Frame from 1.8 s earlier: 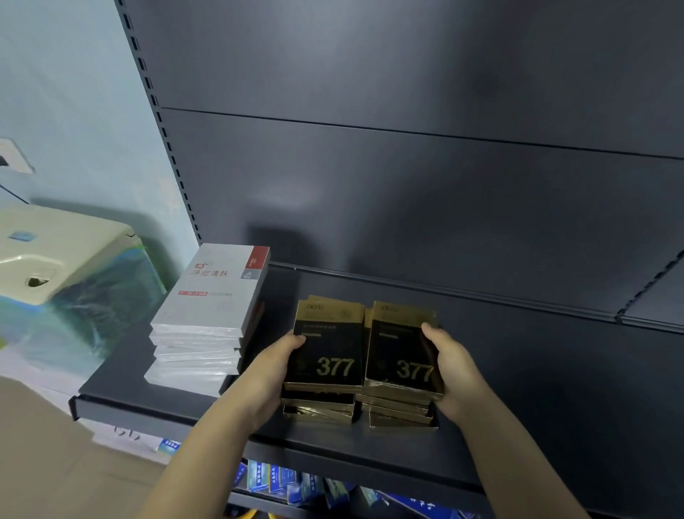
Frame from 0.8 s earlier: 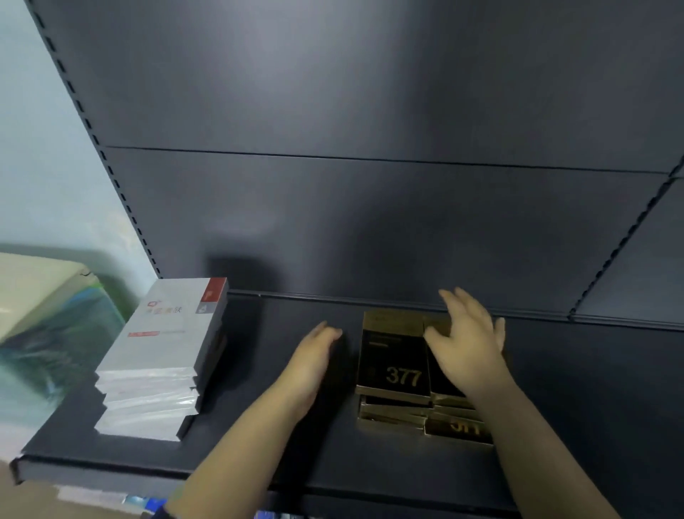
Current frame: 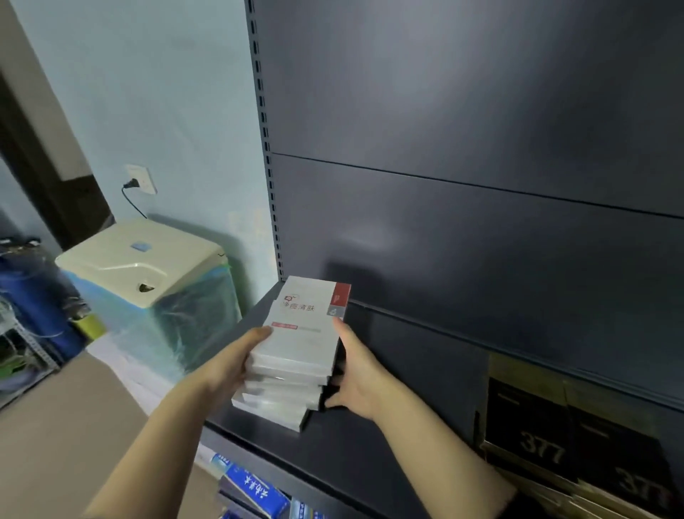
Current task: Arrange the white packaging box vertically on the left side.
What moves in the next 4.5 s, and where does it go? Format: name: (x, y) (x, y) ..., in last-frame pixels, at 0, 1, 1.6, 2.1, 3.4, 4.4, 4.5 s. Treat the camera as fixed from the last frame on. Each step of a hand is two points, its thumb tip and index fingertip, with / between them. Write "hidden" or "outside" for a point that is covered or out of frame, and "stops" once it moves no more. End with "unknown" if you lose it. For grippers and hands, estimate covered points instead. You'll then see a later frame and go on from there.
white box with red corner: (303, 323) (402, 376) (384, 355) (381, 344) (330, 276) (312, 286) (310, 285)
white box with red corner: (287, 376) (389, 439) (377, 426) (365, 321) (308, 274) (326, 245) (326, 245)
white box with red corner: (283, 386) (387, 450) (385, 441) (385, 441) (385, 441) (409, 386) (411, 389)
white box with red corner: (281, 396) (395, 458) (302, 323) stops
white box with red corner: (276, 406) (381, 475) (377, 464) stops
white box with red corner: (269, 415) (379, 486) (374, 477) stops
left hand: (272, 331)/(282, 345) (379, 369)/(385, 360) (363, 344)/(362, 335) (373, 344)/(371, 341) (300, 256)/(291, 256) (306, 299)/(297, 298) (304, 303)/(285, 290)
right hand: (327, 317)/(307, 335) (409, 384)/(413, 357) (399, 358)/(404, 340) (419, 367)/(428, 355) (365, 294)/(363, 289) (398, 363)/(450, 365) (402, 365)/(447, 370)

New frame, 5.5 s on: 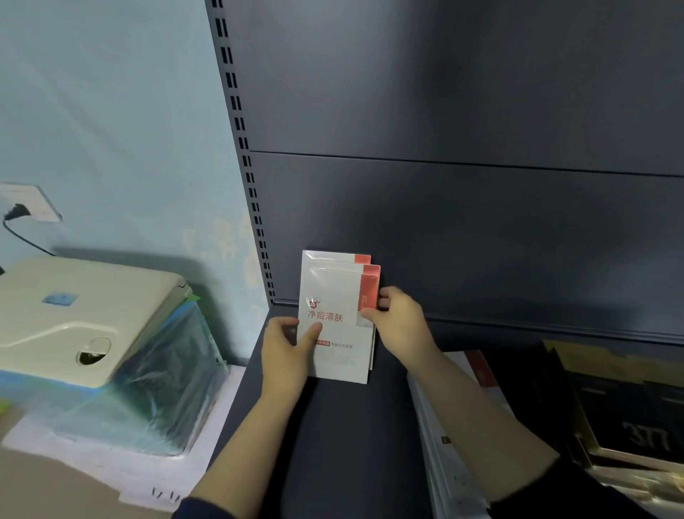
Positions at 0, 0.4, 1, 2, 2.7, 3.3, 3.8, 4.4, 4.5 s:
white box with red corner: (336, 324) (338, 274) stops
white box with red corner: (454, 428) (454, 428) (472, 417) (341, 345) (338, 285) stops
white box with red corner: (487, 507) (487, 507) (487, 507) (487, 507) (434, 406) (337, 365) (335, 296) stops
white box with red corner: outside outside outside outside outside (461, 456) (350, 387) (334, 363) (334, 360)
left hand: (314, 322)/(302, 322) (367, 341)/(358, 342) (440, 396)/(419, 381) (331, 314)/(300, 298) (414, 399)/(409, 381) (334, 395)/(314, 373) (339, 391)/(303, 343) (327, 351)/(307, 320) (326, 351)/(320, 327)
right hand: (362, 309)/(371, 297) (433, 312)/(449, 295) (468, 380)/(478, 385) (356, 318)/(385, 290) (469, 405)/(485, 407) (432, 428)/(472, 389) (375, 358)/(373, 344) (366, 320)/(345, 317) (367, 320)/(345, 316)

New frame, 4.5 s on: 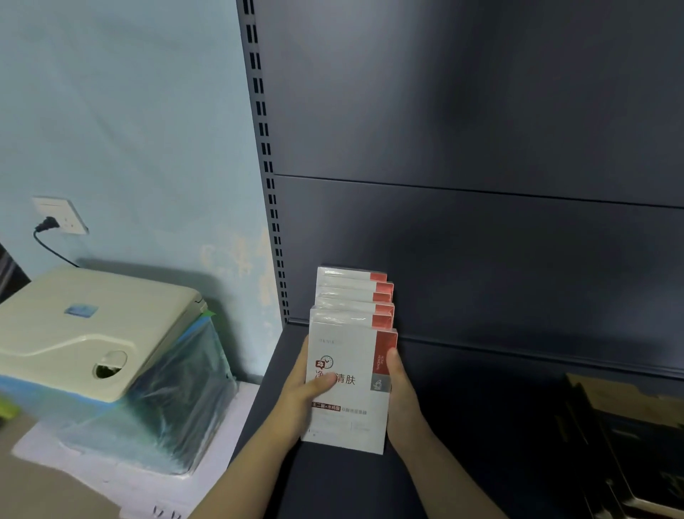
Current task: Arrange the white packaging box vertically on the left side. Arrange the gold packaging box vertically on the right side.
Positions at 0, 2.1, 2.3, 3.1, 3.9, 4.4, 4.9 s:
black and gold 377 box: (636, 433) (636, 433) (636, 433) outside outside (579, 379) (535, 354)
black and gold 377 box: outside outside outside outside (668, 444) outside outside

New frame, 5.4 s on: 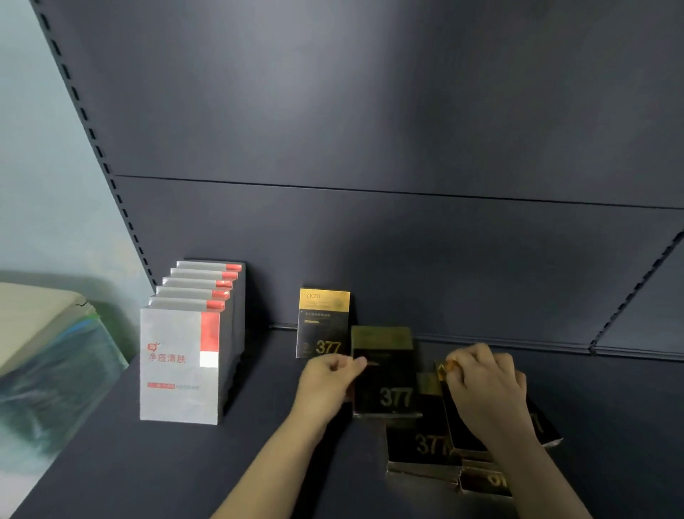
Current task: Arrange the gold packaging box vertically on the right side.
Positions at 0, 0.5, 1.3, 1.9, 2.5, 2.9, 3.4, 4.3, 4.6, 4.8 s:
black and gold 377 box: (385, 371) (323, 335) (324, 303) stops
black and gold 377 box: (421, 441) (421, 441) (410, 414) (327, 351) (333, 352) stops
black and gold 377 box: (422, 471) (422, 471) (422, 471) (422, 471) (418, 423) (406, 424) (319, 365) (318, 327) stops
black and gold 377 box: (423, 478) (423, 478) (423, 478) (423, 478) (423, 478) (423, 478) (423, 478) (424, 440) (327, 397) (319, 388)
left hand: (364, 359)/(364, 374) (306, 329)/(298, 334) (385, 411)/(383, 412) (302, 355)/(303, 343) (436, 447)/(394, 417) (383, 426)/(371, 416) (307, 378)/(298, 372) (414, 438)/(391, 405) (303, 385)/(311, 389) (295, 375)/(285, 376)
right hand: (452, 363)/(444, 362) (453, 363)/(445, 362) (454, 364)/(447, 360) (454, 363)/(447, 359) (454, 366)/(447, 359) (454, 366)/(448, 358) (451, 364)/(447, 358) (459, 375)/(476, 351) stops

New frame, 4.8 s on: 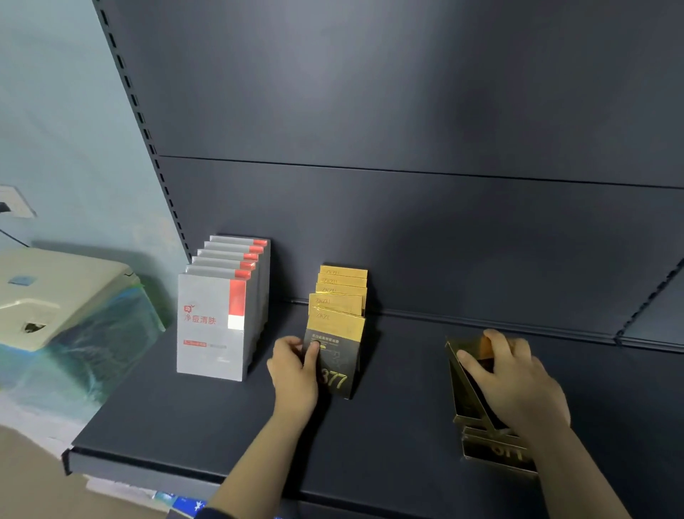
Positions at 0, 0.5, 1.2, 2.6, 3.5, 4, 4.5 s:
black and gold 377 box: (341, 289) (341, 289) (341, 289) (341, 289) (327, 267) (333, 274) (338, 279)
black and gold 377 box: (332, 352) (328, 333) (331, 336) (330, 300) (335, 297) stops
black and gold 377 box: (494, 385) (502, 383) (443, 362) (305, 325) (312, 304) (319, 310) (327, 316)
left hand: (312, 343)/(302, 343) (312, 330)/(301, 328) (482, 394)/(461, 339) (298, 310)/(299, 304) (304, 293)/(335, 300) unknown
right hand: (463, 349)/(488, 328) (494, 356)/(509, 334) (434, 329)/(436, 310) (341, 311)/(359, 306) (367, 302)/(357, 308) unknown

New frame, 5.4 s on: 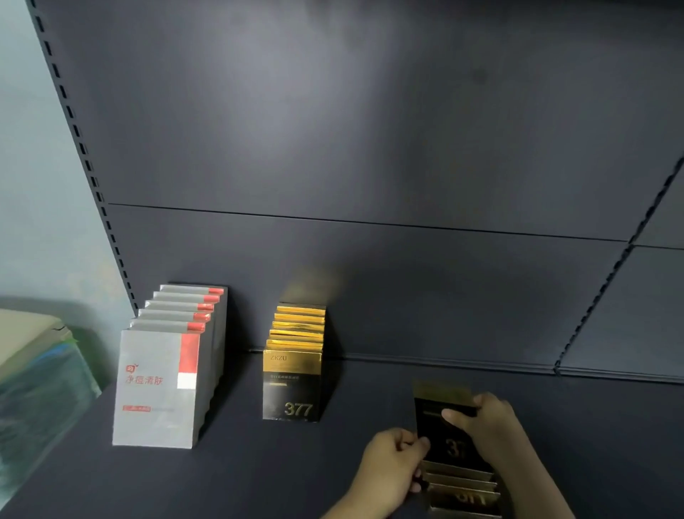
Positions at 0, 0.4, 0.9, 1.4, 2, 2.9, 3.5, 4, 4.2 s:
black and gold 377 box: (451, 428) (431, 407) (404, 408) (298, 396) (293, 403) (291, 367) stops
black and gold 377 box: (460, 480) (460, 480) (460, 480) (447, 440) (470, 430) (294, 417) stops
pair of black and gold 377 boxes: (464, 500) (464, 500) (464, 500) (464, 500) (464, 500) (455, 458) (453, 465) (372, 440) (312, 437)
left hand: (429, 435)/(425, 449) (408, 427)/(407, 427) (388, 412)/(394, 415) (284, 412)/(287, 407) (286, 415)/(275, 397) (281, 425)/(254, 408) (430, 480)/(417, 446) (357, 439)/(347, 404) (292, 429)/(287, 395)
right hand: (441, 413)/(463, 414) (437, 387)/(448, 386) (415, 391)/(416, 389) (428, 429)/(465, 421) (466, 414)/(493, 399) (433, 423)/(471, 406) (457, 445)/(460, 435) (384, 432)/(385, 399) (322, 437)/(334, 393)

